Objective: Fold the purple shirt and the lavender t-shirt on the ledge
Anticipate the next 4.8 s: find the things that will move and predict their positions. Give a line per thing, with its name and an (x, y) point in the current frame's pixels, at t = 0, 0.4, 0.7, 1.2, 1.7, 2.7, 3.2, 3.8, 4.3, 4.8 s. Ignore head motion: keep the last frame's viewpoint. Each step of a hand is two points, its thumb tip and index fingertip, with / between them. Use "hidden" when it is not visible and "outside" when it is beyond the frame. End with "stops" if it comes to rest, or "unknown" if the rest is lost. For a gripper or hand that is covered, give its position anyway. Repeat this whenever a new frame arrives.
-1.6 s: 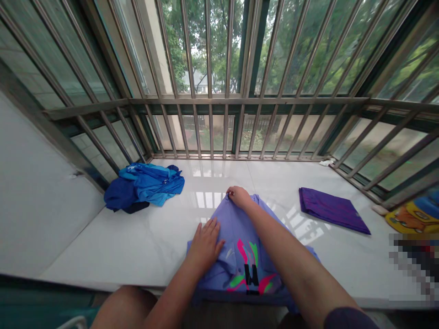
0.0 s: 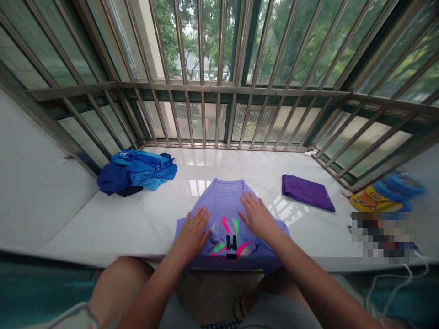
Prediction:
left hand: (207, 228)/(210, 213) (189, 244)/(189, 239) (188, 243)/(190, 245) (177, 223)/(183, 220) (174, 218)/(180, 217) (240, 239)/(242, 222) (258, 260)/(260, 234) (228, 200)/(229, 190) (213, 180)/(210, 179) (211, 188)/(209, 189)
right hand: (240, 212)/(238, 198) (226, 244)/(217, 235) (219, 238)/(216, 236) (223, 240)/(219, 240) (224, 244)/(219, 240) (289, 229)/(282, 217) (290, 221)/(289, 223) (265, 222)/(267, 209) (240, 183)/(244, 181) (255, 189)/(254, 189)

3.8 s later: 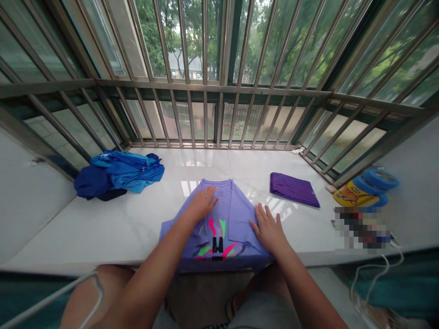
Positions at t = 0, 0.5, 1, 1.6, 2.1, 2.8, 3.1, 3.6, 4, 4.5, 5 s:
lavender t-shirt: (219, 227) (218, 227) (217, 224) (217, 240) (216, 236) (213, 222) (214, 221) (213, 221) (212, 219) (214, 229) (212, 232)
left hand: (216, 200)/(216, 190) (201, 180)/(199, 179) (196, 189)/(194, 190) (193, 224)/(198, 221) (206, 214)/(202, 199) (206, 187)/(203, 176) unknown
right hand: (252, 221)/(255, 208) (229, 183)/(232, 181) (241, 188)/(240, 188) (237, 232)/(234, 223) (228, 214)/(232, 200) (222, 187)/(227, 178) (229, 183)/(232, 175) (236, 179)/(239, 174) (237, 174)/(237, 173) (251, 220)/(243, 219) (256, 216)/(258, 211)

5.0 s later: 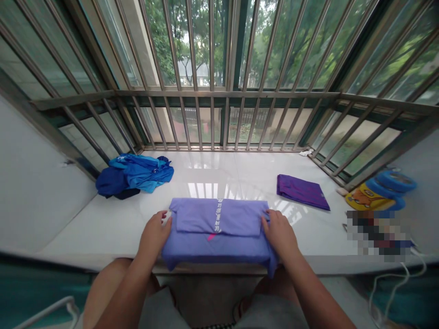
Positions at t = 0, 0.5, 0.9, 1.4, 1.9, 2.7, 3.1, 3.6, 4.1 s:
left hand: (171, 216)/(168, 212) (184, 217)/(177, 223) (183, 222)/(179, 226) (178, 232)/(181, 217) (181, 237)/(187, 235) (185, 241)/(188, 234) (186, 233)/(185, 227) (182, 240)/(188, 241) (201, 223)/(199, 211)
right hand: (263, 217)/(265, 212) (264, 206)/(268, 211) (264, 203)/(266, 207) (257, 233)/(251, 229) (265, 229)/(255, 226) (268, 234)/(260, 226) (263, 234)/(257, 227) (267, 239)/(258, 234) (244, 220)/(248, 206)

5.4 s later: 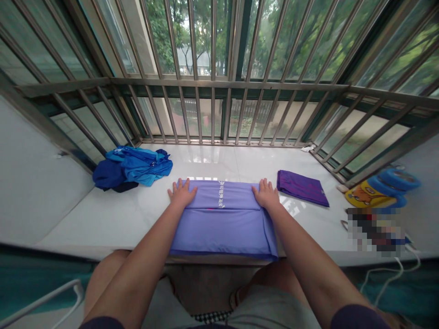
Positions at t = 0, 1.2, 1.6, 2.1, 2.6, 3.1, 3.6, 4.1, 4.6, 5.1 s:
lavender t-shirt: (222, 218) (221, 222) (223, 228) (224, 218) (225, 201) (224, 203) (226, 191) (223, 205) (228, 204) (228, 205)
left hand: (195, 187)/(186, 179) (161, 246)/(163, 242) (157, 255)/(160, 249) (165, 222)/(162, 221) (186, 183)/(183, 180) (191, 191)/(188, 190) (179, 198)/(186, 194) (179, 219)/(182, 215) (176, 223)/(181, 220) (177, 226)/(179, 222)
right hand: (253, 186)/(262, 179) (288, 258)/(284, 248) (291, 262)/(285, 254) (290, 238)/(285, 228) (268, 188)/(269, 186) (258, 196)/(259, 194) (274, 201)/(267, 197) (259, 215)/(257, 209) (201, 210)/(201, 210) (202, 217)/(201, 213)

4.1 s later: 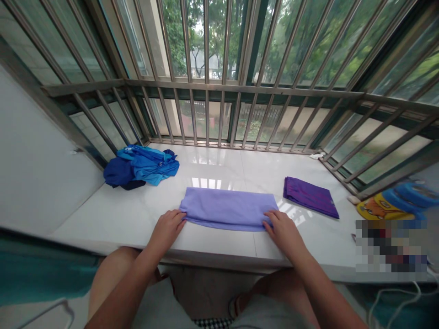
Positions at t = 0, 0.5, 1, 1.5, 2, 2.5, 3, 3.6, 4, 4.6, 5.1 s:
lavender t-shirt: (228, 209) (233, 209) (233, 209) (229, 209) (241, 214) (247, 216) (224, 212) (220, 209) (224, 211) (219, 235) (277, 208)
left hand: (184, 220)/(187, 216) (180, 224)/(186, 221) (182, 227)/(183, 223) (186, 210)/(184, 214) (188, 213)/(186, 213) (202, 206)/(199, 210) (197, 203)/(197, 206) (198, 210)/(196, 209) (208, 203)/(213, 196) (189, 198)/(193, 197) (190, 199)/(194, 201)
right hand: (264, 222)/(263, 215) (206, 213)/(206, 213) (207, 220)/(206, 216) (268, 212)/(272, 211) (295, 219)/(297, 227) (294, 215)/(299, 216) (204, 212)/(199, 209) (226, 227)/(221, 221) (207, 232)/(211, 211) (212, 251)/(206, 249) (310, 188)/(300, 188)

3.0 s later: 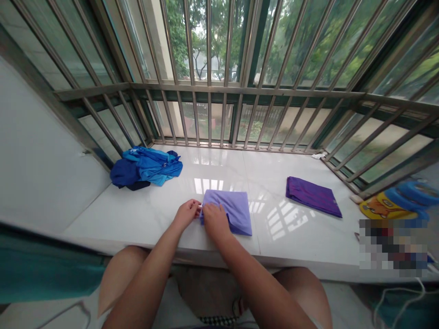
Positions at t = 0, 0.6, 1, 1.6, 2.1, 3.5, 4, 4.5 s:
lavender t-shirt: (228, 211) (224, 209) (228, 210) (223, 234) (280, 208) (315, 189) (318, 194) (318, 194)
left hand: (201, 202)/(201, 206) (202, 209)/(200, 208) (212, 203)/(216, 196) (193, 197)/(197, 197) stops
right hand: (208, 212)/(203, 209) (230, 226)/(225, 220) (212, 231)/(215, 210) (217, 249)/(210, 247) (312, 187)/(303, 188) (339, 183)/(333, 177) (312, 197)/(326, 194) (305, 209)/(311, 199)

